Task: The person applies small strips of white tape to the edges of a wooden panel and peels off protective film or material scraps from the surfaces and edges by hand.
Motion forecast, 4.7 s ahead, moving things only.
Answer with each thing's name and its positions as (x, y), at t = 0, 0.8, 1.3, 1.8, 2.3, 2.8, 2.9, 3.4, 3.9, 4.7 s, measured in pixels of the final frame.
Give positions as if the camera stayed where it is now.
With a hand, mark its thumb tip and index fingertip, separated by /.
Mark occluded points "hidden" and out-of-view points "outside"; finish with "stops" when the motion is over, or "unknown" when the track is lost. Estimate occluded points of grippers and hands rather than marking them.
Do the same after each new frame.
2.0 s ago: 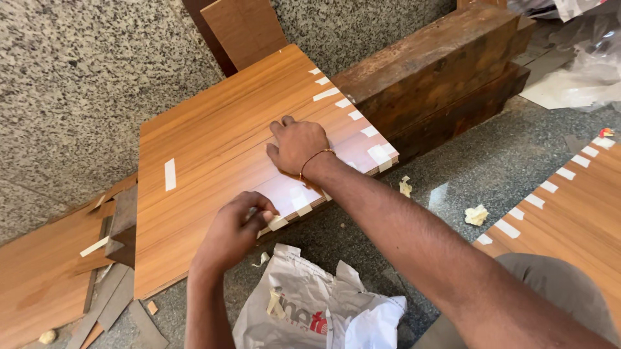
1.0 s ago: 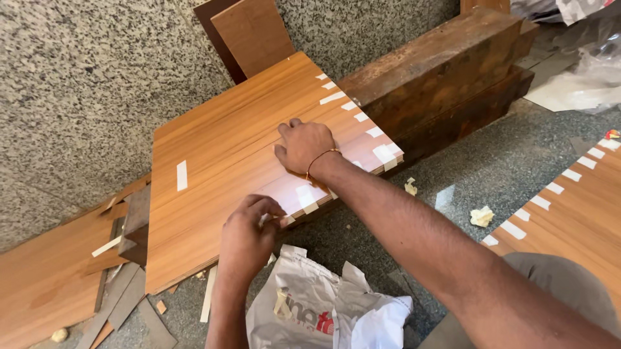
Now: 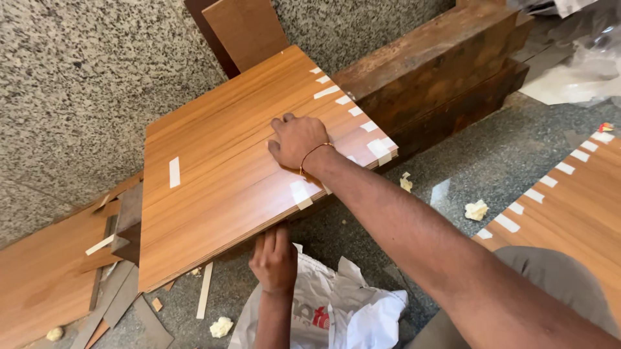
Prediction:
crumpled wad of tape: hidden hidden (260, 209) hidden hidden hidden hidden hidden hidden (281, 198)
left hand: (279, 236)/(283, 222) (323, 259)/(314, 254) (271, 204)/(268, 182) (287, 191)/(285, 189) (287, 193)/(288, 188) (287, 193)/(284, 187) (287, 193)/(284, 187) (288, 192)/(290, 191) (291, 186)/(287, 188) (293, 190)/(292, 188)

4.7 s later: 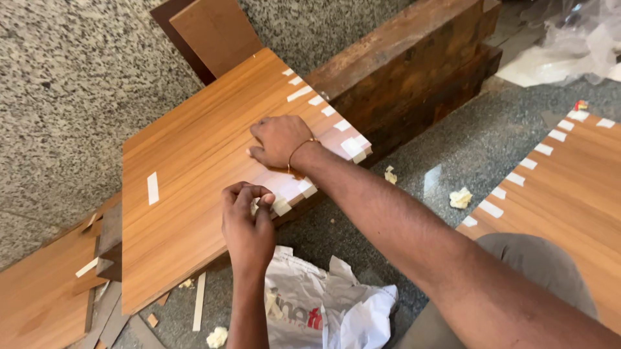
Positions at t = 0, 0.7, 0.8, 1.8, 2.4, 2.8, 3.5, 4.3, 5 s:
white tape strip: (279, 206) (292, 213) (294, 215) hidden hidden hidden hidden hidden hidden
white tape strip: (307, 188) (307, 188) (307, 188) (307, 188) (307, 194) (306, 192) (306, 192) (363, 245) (325, 245)
left hand: (267, 196)/(266, 195) (292, 236)/(296, 223) (292, 229)/(294, 218) (297, 185)/(306, 178) (293, 190)/(301, 186) (301, 186)/(303, 178) (302, 188)/(303, 179) (357, 246)/(346, 250) (304, 205)/(308, 206)
right hand: (252, 153)/(264, 138) (249, 151)/(262, 138) (251, 150)/(263, 137) (259, 126)/(265, 125) (256, 126)/(264, 128) stops

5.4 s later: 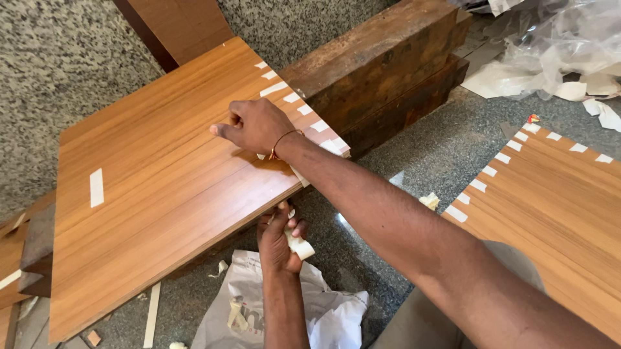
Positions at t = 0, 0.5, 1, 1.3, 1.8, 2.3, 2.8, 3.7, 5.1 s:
white tape strip: (301, 246) (310, 241) (305, 247) (302, 250) (308, 225) (301, 212) (297, 275) hidden hidden
crumpled wad of tape: hidden hidden hidden (274, 237) (274, 242) (274, 248) (274, 253) (217, 138) (241, 137)
left hand: (284, 207)/(279, 204) (282, 203)/(282, 205) (273, 208)/(269, 204) (283, 226)/(275, 222) (282, 198)/(278, 191) (272, 193)/(265, 189) (279, 248)/(279, 239) (213, 134)/(214, 125) (233, 136)/(231, 130)
right hand: (213, 132)/(242, 131) (213, 128)/(240, 128) (211, 127)/(238, 127) (212, 127)/(238, 127) (212, 126)/(235, 126) (214, 126)/(237, 126) (215, 124)/(235, 124) (233, 82)/(239, 101) (286, 162)/(264, 150)

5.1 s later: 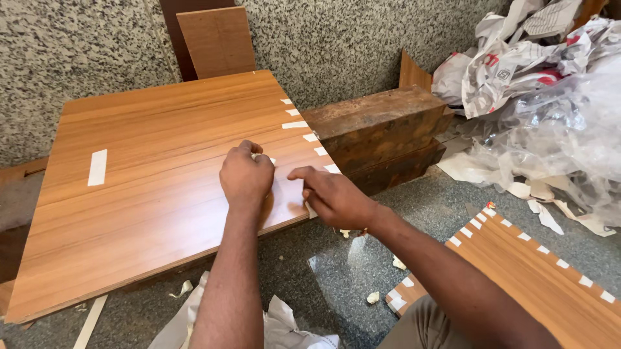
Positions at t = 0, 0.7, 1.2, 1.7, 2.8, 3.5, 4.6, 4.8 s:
white tape strip: (310, 208) (318, 210) (307, 234) hidden (321, 240) (320, 235) (294, 260) (298, 255)
crumpled wad of tape: (266, 160) (272, 161) (279, 161) (279, 162) (277, 165) (279, 164) stops
left hand: (260, 157)/(258, 151) (266, 158)/(260, 153) (270, 157)/(268, 152) (272, 159)/(266, 154) (271, 156)/(266, 152) (271, 157)/(271, 158) stops
right hand: (309, 193)/(293, 177) (323, 200)/(320, 204) (313, 265)/(308, 259) (334, 238)/(334, 237) (315, 221)/(320, 217) (314, 218)/(313, 221) (315, 218)/(313, 219) (318, 214)/(318, 210)

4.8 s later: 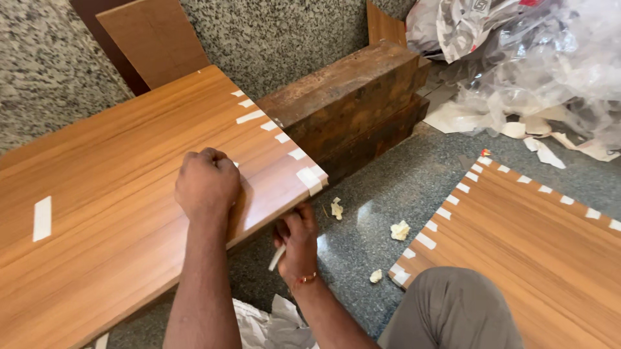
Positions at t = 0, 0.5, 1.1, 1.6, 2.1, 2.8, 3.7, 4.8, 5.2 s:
white tape strip: (278, 257) (272, 233) (346, 245) hidden hidden hidden hidden hidden hidden
white tape strip: (310, 180) (310, 180) (310, 180) (310, 180) (310, 180) (308, 187) (313, 196) (312, 206) (333, 144)
right hand: (287, 211)/(285, 207) (283, 194)/(278, 197) (345, 209)/(348, 202) (305, 163)/(308, 163) (307, 165)/(310, 169) (309, 175)/(310, 175) (308, 176)/(315, 172) (328, 222)/(329, 218) (335, 145)/(349, 157)

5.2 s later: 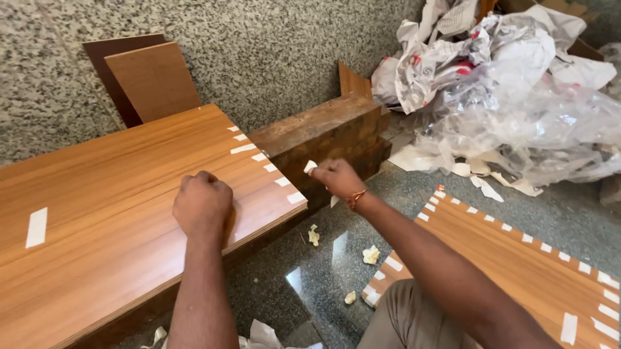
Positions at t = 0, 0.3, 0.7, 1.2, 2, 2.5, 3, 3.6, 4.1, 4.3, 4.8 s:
white tape strip: (310, 168) (292, 148) hidden hidden hidden hidden hidden hidden hidden hidden hidden
left hand: (215, 182)/(213, 180) (213, 182)/(213, 177) (206, 177)/(219, 161) (210, 165)/(192, 145) (224, 179)/(225, 171) (229, 177)/(221, 184) (226, 177)/(220, 181) stops
right hand: (312, 169)/(324, 179) (288, 189)/(288, 182) (240, 199)/(241, 193) (251, 114)/(232, 137) (292, 200)/(286, 193) (287, 195)/(288, 192) (291, 194)/(285, 191) (290, 201)/(296, 195) (290, 195)/(289, 193) (292, 189)/(292, 192) (290, 193)/(288, 193)

